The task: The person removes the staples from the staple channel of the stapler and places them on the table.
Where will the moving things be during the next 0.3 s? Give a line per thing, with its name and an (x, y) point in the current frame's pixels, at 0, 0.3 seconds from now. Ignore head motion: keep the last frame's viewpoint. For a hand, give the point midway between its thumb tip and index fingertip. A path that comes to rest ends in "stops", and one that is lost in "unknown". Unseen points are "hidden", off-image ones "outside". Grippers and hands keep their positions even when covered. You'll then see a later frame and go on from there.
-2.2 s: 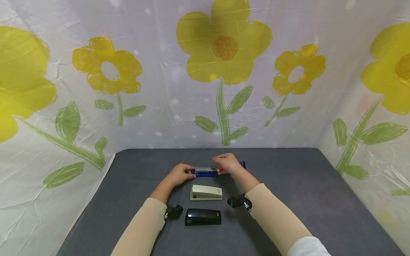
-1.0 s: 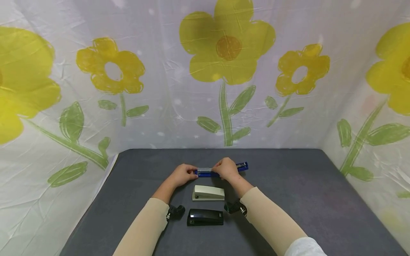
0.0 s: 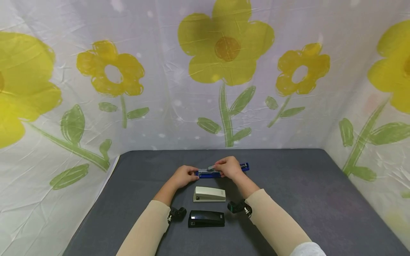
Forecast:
silver staple strip: (211, 168) (219, 163)
right hand: (211, 165) (219, 161)

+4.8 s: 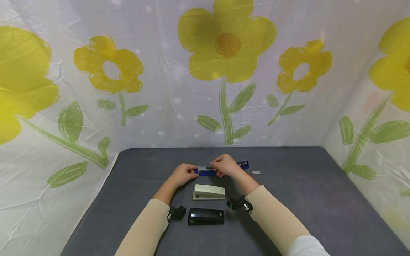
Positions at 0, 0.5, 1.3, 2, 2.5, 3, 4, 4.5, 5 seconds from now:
blue stapler: (213, 173) (207, 173) (207, 173) (216, 172) (221, 171) stops
silver staple strip: (202, 168) (202, 168) (201, 168) (207, 159) (223, 156) (240, 155) (270, 162) (270, 170) (269, 172)
right hand: (207, 165) (203, 168) (200, 167) (207, 158) (223, 156) (241, 154) (271, 164) (271, 170) (270, 173)

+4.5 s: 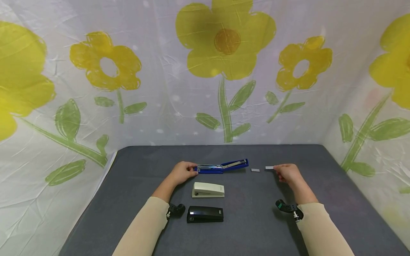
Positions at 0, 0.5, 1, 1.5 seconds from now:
right hand: (270, 168) (269, 171) (268, 168) (253, 162)

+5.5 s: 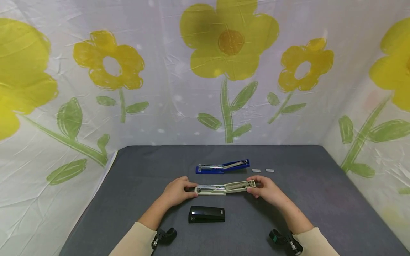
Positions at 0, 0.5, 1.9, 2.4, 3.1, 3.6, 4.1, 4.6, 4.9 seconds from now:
silver staple strip: hidden hidden (210, 187) (209, 187) (212, 183) (227, 174) (243, 170) (262, 173) (266, 180)
right hand: (242, 184) (237, 173) (210, 190) (209, 187) (211, 182) (226, 175) (245, 170) (262, 174) (265, 181)

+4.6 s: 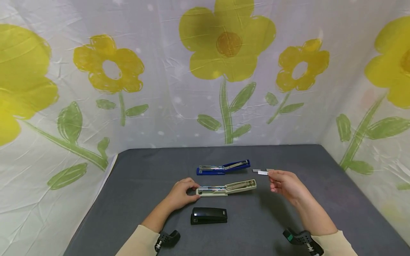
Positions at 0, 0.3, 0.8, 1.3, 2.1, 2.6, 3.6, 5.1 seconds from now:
silver staple strip: (263, 173) (267, 179) (260, 187) stops
right hand: (263, 174) (266, 181) (260, 187) (261, 191) (251, 173) (225, 176) (205, 191) (201, 187)

